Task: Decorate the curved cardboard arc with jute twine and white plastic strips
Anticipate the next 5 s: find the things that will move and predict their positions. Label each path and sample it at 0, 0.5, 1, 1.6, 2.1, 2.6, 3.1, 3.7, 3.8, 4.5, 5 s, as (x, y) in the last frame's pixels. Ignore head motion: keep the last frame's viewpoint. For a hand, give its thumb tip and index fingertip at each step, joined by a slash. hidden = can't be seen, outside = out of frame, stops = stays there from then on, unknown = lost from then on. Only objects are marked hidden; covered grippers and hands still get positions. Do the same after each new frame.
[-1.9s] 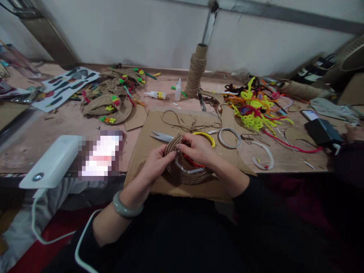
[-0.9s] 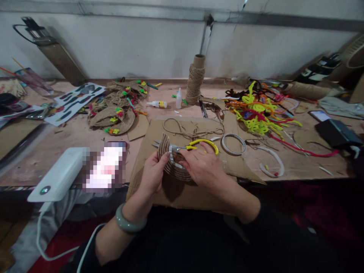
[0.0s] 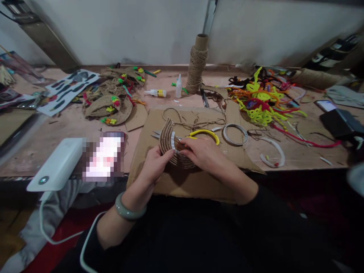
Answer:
twine-covered cardboard arc: (171, 155) (174, 155) (173, 154) (173, 155) (172, 153) (167, 149) (165, 149) (160, 143) (160, 142) (160, 142) (161, 145)
white tape roll: hidden (223, 121) (221, 120) (200, 114) (170, 94) (151, 98) stops
white tape roll: hidden (200, 114) (200, 114) (197, 114) (170, 96) (152, 100) stops
left hand: (176, 150)/(176, 146) (176, 149)/(176, 150) (176, 148)/(175, 144) (176, 148)/(176, 145) (175, 148)/(178, 146) (170, 146)/(173, 145) (170, 144)/(170, 140) (170, 144)/(169, 139) (171, 143)/(169, 138) stops
right hand: (182, 151)/(180, 145) (181, 150)/(177, 142) (220, 128)/(221, 127) (200, 118)/(202, 119) (175, 102)/(174, 102) (158, 106)/(154, 106) (173, 114)/(170, 116) (167, 143)/(167, 143) (168, 143)/(167, 143) (174, 139)/(171, 141) (189, 126)/(183, 120)

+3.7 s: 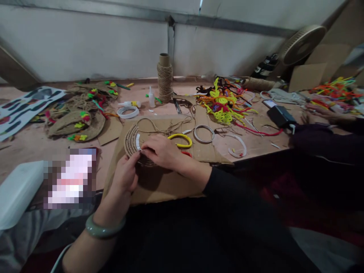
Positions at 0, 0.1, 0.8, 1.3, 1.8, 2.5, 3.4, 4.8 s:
left hand: (143, 151)/(143, 147) (144, 150)/(144, 146) (143, 150)/(143, 143) (144, 149)/(144, 144) (144, 149)/(144, 144) (144, 150)/(146, 147) (150, 153)/(152, 147) (147, 150)/(147, 146)
right hand: (141, 150)/(142, 150) (142, 150)/(142, 151) (147, 145)/(145, 148) (158, 131)/(152, 127) (147, 150)/(146, 151) (153, 146)/(151, 145) (154, 148)/(153, 150) (157, 138)/(152, 140)

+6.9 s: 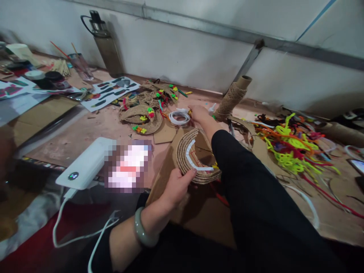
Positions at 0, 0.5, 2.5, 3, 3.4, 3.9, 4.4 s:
twine-covered cardboard arc: (185, 162) (187, 161) (189, 163) (190, 164) (190, 167) stops
glue bottle with yellow label: (194, 103) (200, 93) (180, 119) (180, 119) (181, 118) (190, 114) (180, 119)
clear glue bottle: (212, 109) (212, 109) (210, 114) (209, 118) stops
left hand: (198, 169)/(201, 169) (200, 169)/(199, 170) (203, 170)/(203, 171) (204, 172)/(204, 173) stops

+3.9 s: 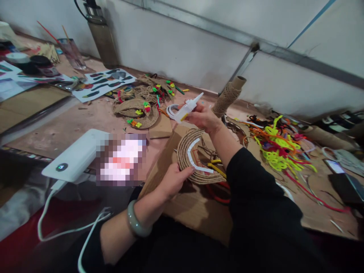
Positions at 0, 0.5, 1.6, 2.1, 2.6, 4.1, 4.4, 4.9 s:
twine-covered cardboard arc: (185, 162) (186, 162) (184, 156) (183, 155) (183, 157) (183, 151) stops
glue bottle with yellow label: (187, 109) (176, 114) (180, 116) stops
clear glue bottle: (205, 115) (205, 115) (331, 128) (345, 199) hidden hidden hidden hidden
left hand: (197, 167)/(201, 165) (198, 167)/(201, 167) (198, 166)/(196, 162) (196, 164)/(193, 158) (196, 164)/(195, 161) (196, 163)/(193, 156) (196, 164)/(190, 152) (197, 164)/(194, 156)
right hand: (188, 116)/(184, 104) (177, 120)/(174, 111) (350, 134)/(360, 142) (347, 186)/(346, 191) (298, 145)/(295, 143) (199, 165)/(199, 172) (200, 166)/(202, 175) (202, 165)/(201, 172)

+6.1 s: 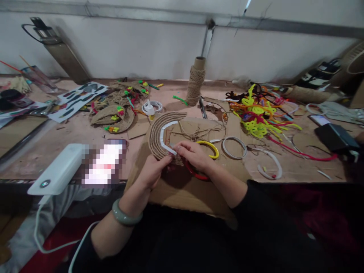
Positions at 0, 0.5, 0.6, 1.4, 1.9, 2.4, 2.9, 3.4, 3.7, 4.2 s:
twine-covered cardboard arc: (156, 134) (167, 146) (168, 145) (165, 150) (166, 142) (163, 139) (163, 136) (158, 134) (167, 137) (161, 139)
left hand: (174, 156)/(174, 150) (173, 155)/(174, 151) (176, 157)/(176, 153) (174, 154)/(174, 150) (172, 153)/(173, 152) (165, 149)/(163, 150) (163, 148)/(160, 148) (156, 149)/(155, 149) (165, 150)/(164, 150) (164, 149)/(163, 148)
right hand: (174, 149)/(177, 156) (174, 147)/(178, 151) (174, 146)/(179, 151) (176, 144)/(180, 152) (187, 134)/(190, 137) (191, 136)/(190, 131) (202, 180)/(197, 169) (203, 209)/(185, 198) (209, 211)/(195, 200) (186, 123)/(179, 133)

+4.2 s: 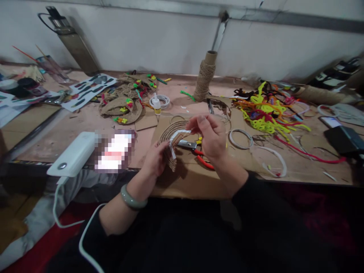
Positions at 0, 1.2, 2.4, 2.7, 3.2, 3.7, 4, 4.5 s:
twine-covered cardboard arc: (170, 131) (170, 120) (165, 116) stops
right hand: (199, 114)/(190, 124) (180, 133)/(182, 140) (178, 139)/(179, 141) stops

